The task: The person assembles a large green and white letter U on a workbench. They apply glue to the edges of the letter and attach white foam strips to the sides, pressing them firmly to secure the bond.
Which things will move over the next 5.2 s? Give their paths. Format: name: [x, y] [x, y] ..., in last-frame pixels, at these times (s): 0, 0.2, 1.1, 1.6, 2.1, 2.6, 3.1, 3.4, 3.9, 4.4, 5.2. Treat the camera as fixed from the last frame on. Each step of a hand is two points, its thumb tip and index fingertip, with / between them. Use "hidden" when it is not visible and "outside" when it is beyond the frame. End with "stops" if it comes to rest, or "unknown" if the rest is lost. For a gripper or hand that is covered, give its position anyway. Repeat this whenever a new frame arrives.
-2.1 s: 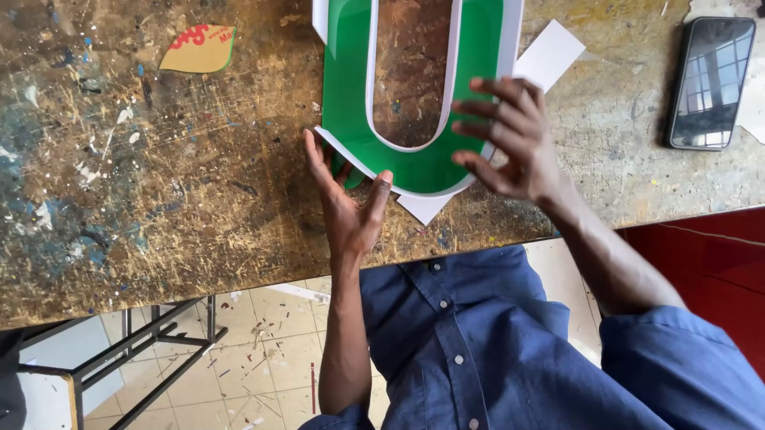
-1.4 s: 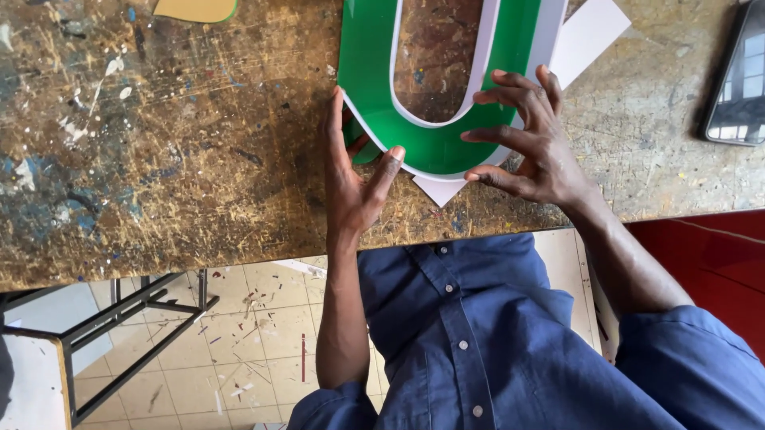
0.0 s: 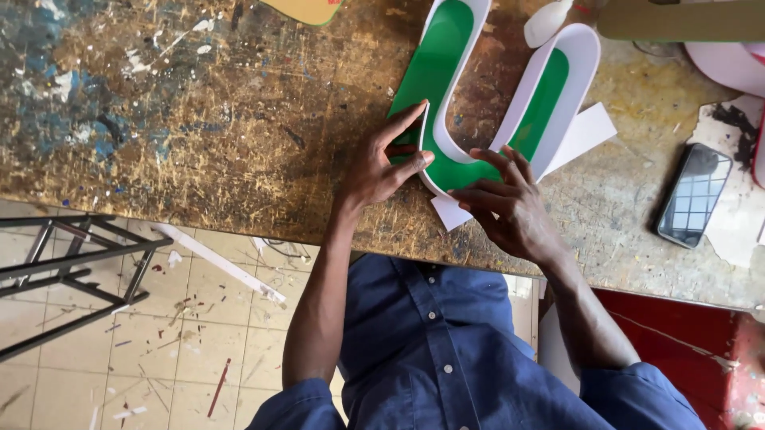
green and white letter U: [460, 174] [458, 172] [459, 167] [454, 168] [454, 170] [454, 170] [457, 172] [464, 180] [467, 178] [466, 172] [470, 162]
small white glue bottle: [546, 23] [546, 23] [546, 23] [546, 23] [546, 23] [546, 23] [546, 23] [546, 23] [546, 23] outside [529, 129]
right hand: [458, 204]/[453, 197] [456, 205]/[451, 193] [456, 201]/[449, 183] [455, 199]/[450, 182] [456, 199]/[450, 184] [459, 200]/[449, 184] [459, 205]/[453, 185] [492, 194]/[487, 172] [557, 37]/[591, 3] [544, 18]/outside [497, 169]/[506, 144]

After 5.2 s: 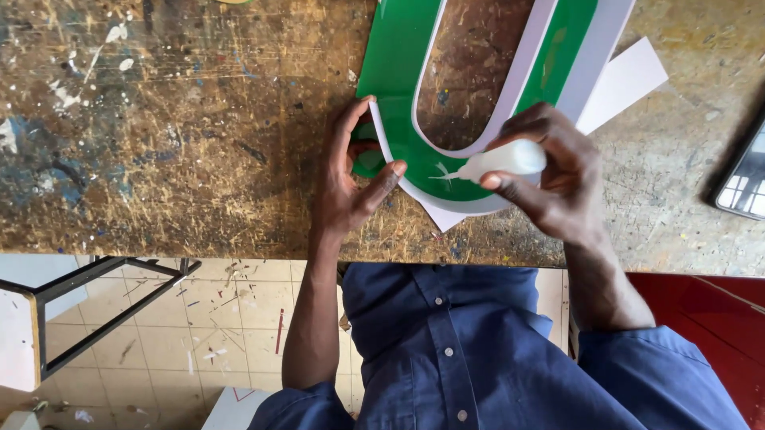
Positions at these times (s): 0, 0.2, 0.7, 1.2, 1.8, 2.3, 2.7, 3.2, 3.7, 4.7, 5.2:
green and white letter U: [452, 167] [442, 159] [441, 152] [438, 155] [441, 159] [443, 165] [442, 173] [453, 188] [457, 191] [456, 188] [452, 194]
small white glue bottle: [504, 161] [470, 170] [469, 182] [466, 176] [471, 176] [480, 172] [492, 171] [534, 148] [524, 139] outside outside
right hand: [482, 181]/[494, 146] [449, 190]/[463, 152] [448, 181]/[463, 156] [450, 183]/[461, 157] [450, 188]/[464, 161] [454, 184]/[466, 162] [460, 180]/[473, 161] [504, 152]/[571, 116] [494, 151]/[522, 117] [650, 2]/outside [638, 13]/outside

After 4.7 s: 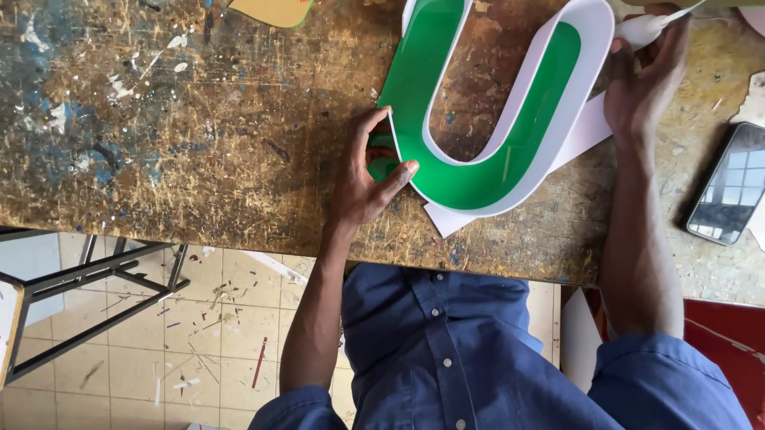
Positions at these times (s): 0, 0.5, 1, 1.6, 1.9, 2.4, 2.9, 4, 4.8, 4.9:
green and white letter U: [460, 183] [456, 187] [461, 185] [468, 192] [468, 195] [469, 194] [458, 174] [464, 152] stops
short wide white foam offcut: [583, 131] [583, 131] [582, 132] [570, 146] [565, 162] [545, 196] [555, 153] [545, 148] [573, 132] [573, 132]
left hand: [412, 163]/[389, 110] [412, 165]/[391, 112] [413, 162]/[389, 109] [423, 169]/[392, 109] [421, 169]/[393, 108] [420, 171]/[391, 109] [422, 165]/[379, 115] [439, 160]/[390, 121] stops
right hand: [621, 50]/[646, 6] [611, 55]/[661, 30] [540, 181]/[576, 99] [529, 186]/[573, 122] [530, 194]/[563, 138] [510, 215]/[578, 153] [519, 179]/[556, 103] [544, 147]/[559, 80] [538, 155]/[559, 104] [502, 168]/[511, 153]

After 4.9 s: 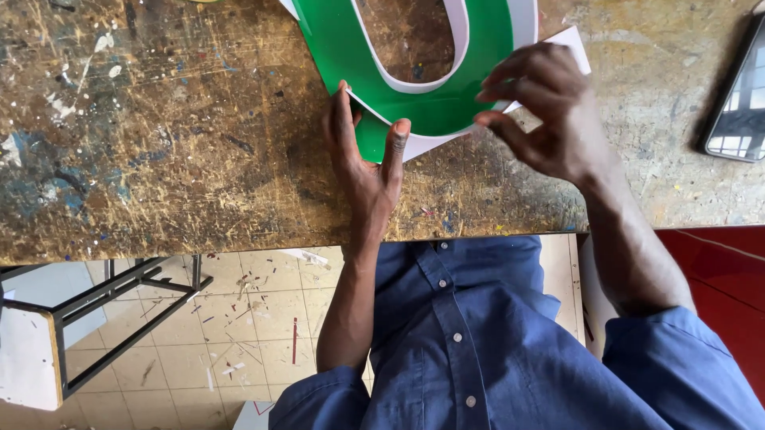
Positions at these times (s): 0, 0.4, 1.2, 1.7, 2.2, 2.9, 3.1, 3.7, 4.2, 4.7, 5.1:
green and white letter U: [427, 111] [423, 112] [420, 110] [417, 110] [413, 101] [408, 98] [414, 103] [426, 104] [415, 106] [434, 106] [438, 111]
left hand: [402, 124]/[343, 86] [401, 127]/[345, 86] [403, 126]/[344, 88] [402, 122]/[345, 88] [403, 123]/[345, 83] [395, 112]/[347, 88] [394, 112]/[349, 86] [391, 115]/[347, 93] [389, 118]/[350, 92] [388, 104]/[356, 89] [375, 101]/[355, 94]
right hand: [474, 122]/[482, 102] [446, 145]/[454, 138] [453, 134]/[452, 142] [443, 135]/[447, 127] [427, 129]/[431, 138] [435, 135]/[440, 132] [431, 140]/[437, 123] [424, 102]/[441, 92] [405, 111]/[392, 104] [418, 102]/[372, 57] [403, 85]/[357, 49]

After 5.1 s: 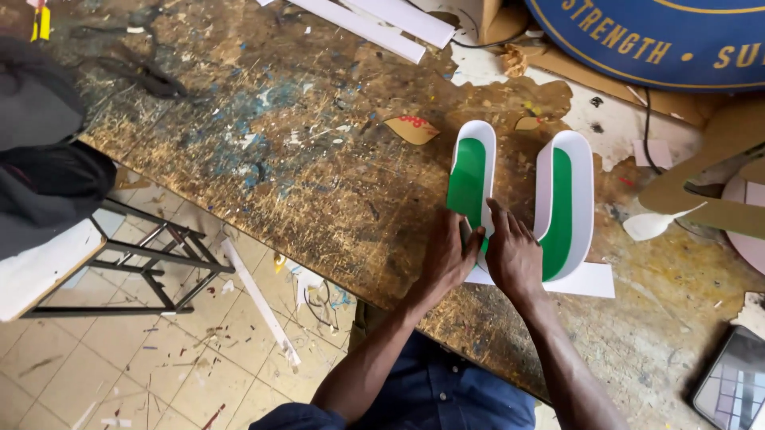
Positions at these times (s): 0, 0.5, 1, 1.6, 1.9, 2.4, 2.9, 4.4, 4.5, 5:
short wide white foam offcut: [568, 279] [568, 279] [568, 279] [568, 279] [568, 279] [568, 279] [560, 286] [512, 279] stops
left hand: [479, 230]/[467, 222] [481, 215]/[489, 196] [479, 216]/[491, 213] [486, 228]/[484, 216] [476, 231]/[485, 209] [482, 215]/[481, 210] [471, 210]/[468, 206] [454, 235]/[452, 223] [456, 235]/[453, 224] [462, 157]/[472, 146]
right hand: [498, 232]/[487, 199] [503, 247]/[484, 215] [497, 238]/[481, 221] [501, 233]/[494, 223] [505, 228]/[502, 229] [628, 267]/[622, 254] [603, 272]/[605, 253] [513, 244]/[506, 237] [500, 239]/[494, 230] [471, 164]/[472, 134]

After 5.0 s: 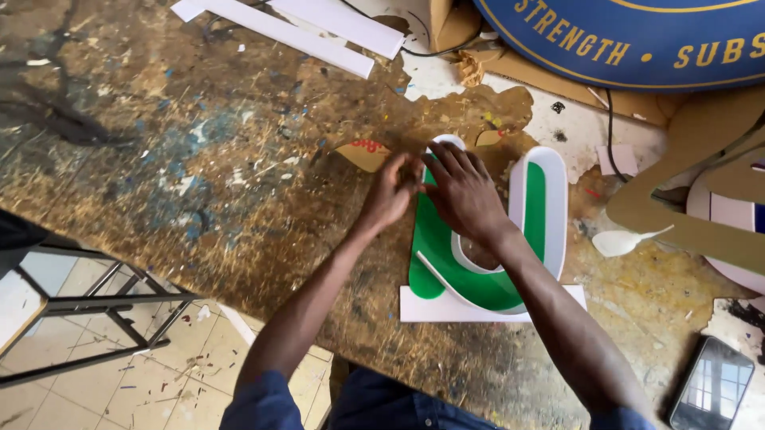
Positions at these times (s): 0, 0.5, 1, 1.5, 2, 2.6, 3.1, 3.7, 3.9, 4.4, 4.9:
green and white letter U: [484, 289] [484, 268] [482, 277] [482, 277] [482, 277] [475, 278] [476, 276] [475, 271] [479, 274] [488, 301] [487, 303]
long white foam strip: [335, 21] outside outside [300, 82] [289, 138] [263, 170] [264, 192] [257, 196] [261, 191] [274, 204] [281, 234]
left hand: [418, 176]/[426, 165] [400, 55]/[382, 30] [402, 99]/[399, 96] [426, 246]/[414, 211] [450, 299]/[461, 281] [402, 270]/[414, 254] [409, 295]/[422, 274] [418, 293]/[429, 282] [422, 308]/[432, 282] [427, 309]/[440, 304] [436, 307]/[444, 297]
right hand: [425, 189]/[423, 157] [405, 168]/[417, 137] [418, 140]/[419, 124] [450, 246]/[456, 198] [471, 312]/[454, 298] [479, 268]/[474, 261] [480, 262]/[476, 253] [483, 261]/[472, 247] [487, 259]/[473, 247] [497, 282]/[485, 271] [497, 284]/[488, 271]

